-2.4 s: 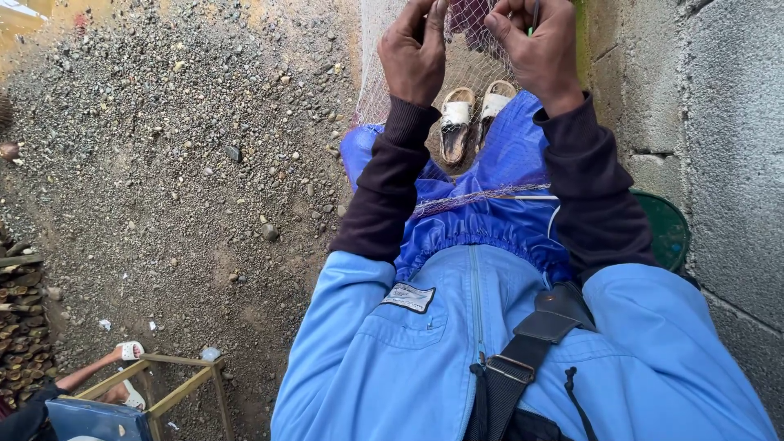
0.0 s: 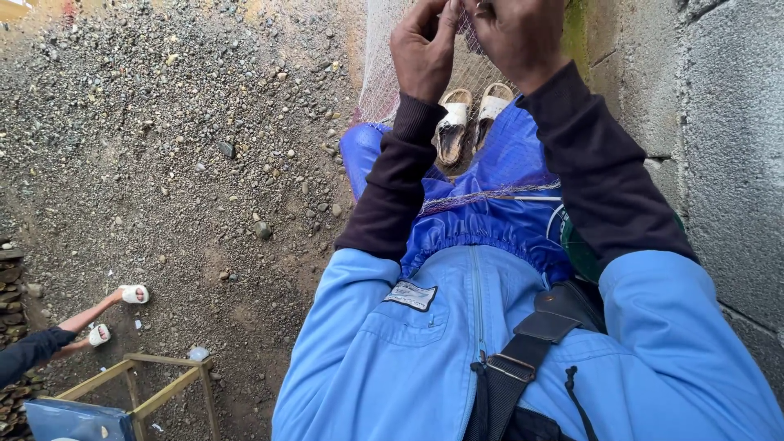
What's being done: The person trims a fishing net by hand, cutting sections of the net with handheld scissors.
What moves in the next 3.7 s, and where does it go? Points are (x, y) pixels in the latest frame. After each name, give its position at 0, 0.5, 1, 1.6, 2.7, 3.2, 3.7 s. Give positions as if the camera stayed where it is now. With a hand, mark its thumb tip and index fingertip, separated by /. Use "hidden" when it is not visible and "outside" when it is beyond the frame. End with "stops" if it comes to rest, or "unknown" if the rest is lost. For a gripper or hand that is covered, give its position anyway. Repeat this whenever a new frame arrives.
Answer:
small scissors: hidden (493, 16) (509, 2) (507, 4) (488, 7) (492, 5) hidden
left hand: (455, 5)/(462, 4) (457, 26)/(464, 21) (460, 36)/(465, 25) (454, 28)/(454, 15) (447, 23)/(448, 11) (445, 20)/(450, 15) (446, 2)/(448, 9)

